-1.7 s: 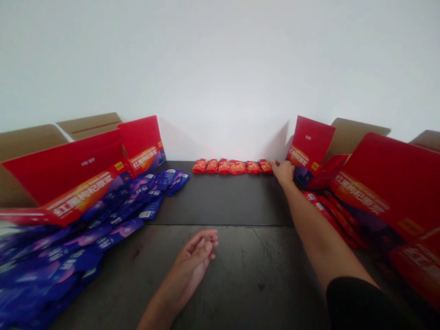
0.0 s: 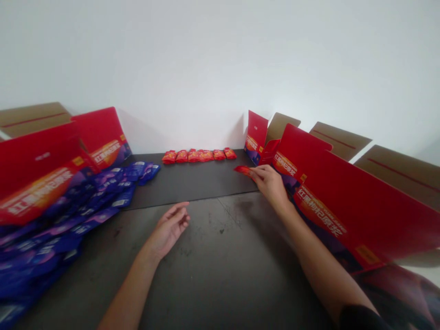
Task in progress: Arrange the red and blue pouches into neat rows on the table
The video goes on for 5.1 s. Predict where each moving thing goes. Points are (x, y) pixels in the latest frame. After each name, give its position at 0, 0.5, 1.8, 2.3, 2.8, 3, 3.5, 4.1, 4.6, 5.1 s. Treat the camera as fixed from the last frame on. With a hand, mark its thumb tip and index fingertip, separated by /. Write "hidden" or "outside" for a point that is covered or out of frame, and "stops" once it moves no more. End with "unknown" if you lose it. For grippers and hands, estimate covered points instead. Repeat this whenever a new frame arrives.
red pouch: (244, 171) (187, 217) hidden (239, 153) (235, 153) stops
left hand: (186, 211)/(187, 204) (192, 215)/(195, 211) (192, 213)/(202, 210) (194, 214)/(203, 210) (195, 218)/(203, 210) (197, 221)/(203, 211) (198, 226)/(203, 211) stops
right hand: (251, 173)/(246, 170) (202, 220)/(193, 221) unknown

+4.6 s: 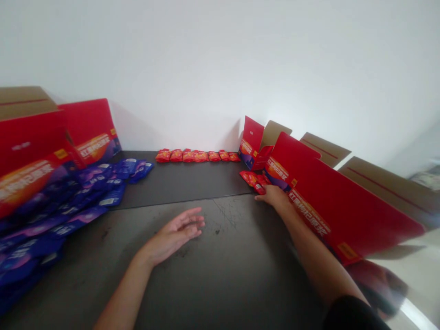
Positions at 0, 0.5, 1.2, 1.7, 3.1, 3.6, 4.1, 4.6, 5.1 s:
red pouch: (261, 189) (263, 188) (215, 224) (207, 236) (237, 156) stops
left hand: (196, 227)/(200, 211) (195, 228)/(200, 211) (188, 210)/(198, 217) (200, 229)/(200, 234) (188, 210)/(191, 209) stops
right hand: (257, 197)/(264, 191) (264, 192)/(264, 192) (214, 216)/(207, 220) (201, 218)/(201, 208) (239, 155)/(239, 159) (239, 157)/(239, 159) unknown

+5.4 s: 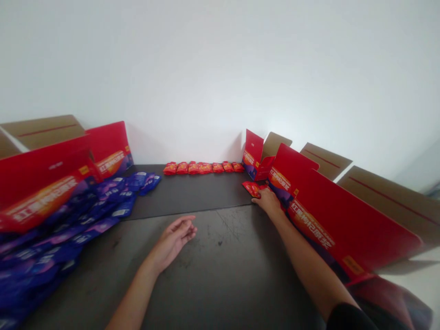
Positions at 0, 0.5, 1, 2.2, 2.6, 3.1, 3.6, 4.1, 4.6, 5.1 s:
red pouch: hidden (262, 190) (203, 228) (192, 210) (178, 187) (169, 185) (165, 184) stops
left hand: (191, 223)/(194, 218) (191, 223)/(194, 218) (188, 218)/(199, 222) (179, 214)/(179, 219) (181, 220)/(177, 228) (178, 222)/(177, 230) (178, 223)/(178, 231) (183, 226)/(180, 232) stops
right hand: (253, 200)/(258, 196) (260, 192)/(260, 194) (215, 212)/(209, 214) (194, 214)/(193, 218) (178, 188)/(179, 193) (169, 186)/(175, 183) (164, 185)/(171, 184) (164, 185)/(170, 184) (164, 184)/(170, 183) (175, 197)/(176, 190)

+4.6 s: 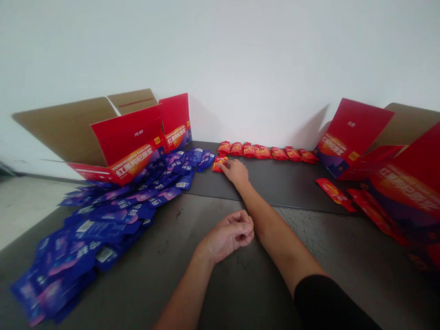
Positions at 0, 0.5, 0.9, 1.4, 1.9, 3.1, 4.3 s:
red pouch: (335, 194) (335, 194) (335, 194) (331, 192) (313, 194) (258, 223) (236, 166)
left hand: (251, 229)/(245, 229) (250, 226)/(241, 228) (249, 228)/(241, 229) (249, 228)/(241, 229) (251, 230)/(243, 230) (253, 217)/(253, 214) (237, 200)/(241, 210)
right hand: (220, 164)/(224, 164) (233, 181)/(234, 173) (329, 205)/(336, 192) (323, 201)/(325, 195) (312, 201)/(317, 190) (265, 219)/(259, 198) (236, 168)/(241, 165)

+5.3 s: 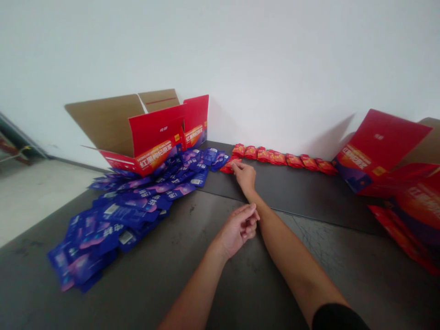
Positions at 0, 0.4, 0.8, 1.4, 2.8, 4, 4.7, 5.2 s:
left hand: (255, 205)/(256, 218) (256, 206)/(256, 219) (256, 206)/(256, 220) (256, 206)/(256, 220) (259, 210)/(254, 220) stops
right hand: (233, 162)/(231, 164) (228, 167)/(226, 165) (228, 167)/(230, 161) (231, 161)/(234, 169) (233, 163)/(235, 169) (236, 163)/(237, 165) (239, 157)/(244, 160) (315, 192)/(321, 183)

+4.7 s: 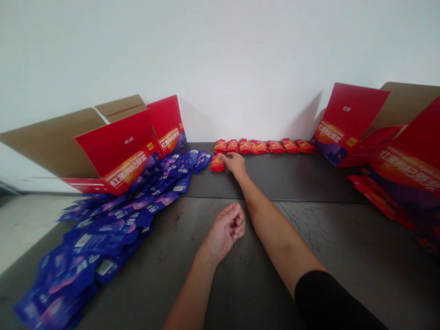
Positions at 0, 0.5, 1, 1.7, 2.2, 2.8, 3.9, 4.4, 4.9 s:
red pouch: hidden (368, 188) (368, 188) (365, 184) (257, 218) (240, 210) (233, 163) stops
left hand: (240, 207)/(239, 218) (242, 208)/(237, 218) (243, 210)/(237, 219) (243, 212)/(236, 219) (241, 204)/(253, 211) (242, 206)/(244, 202) (241, 206)/(245, 208) (242, 208)/(245, 211) (246, 210)/(243, 212)
right hand: (220, 154)/(226, 156) (298, 174)/(302, 165) (350, 196)/(356, 188) (362, 186)/(355, 182) (274, 224)/(256, 220) (250, 228)/(248, 222) (239, 166)/(238, 169) (236, 166)/(238, 166) (266, 165)/(269, 161)

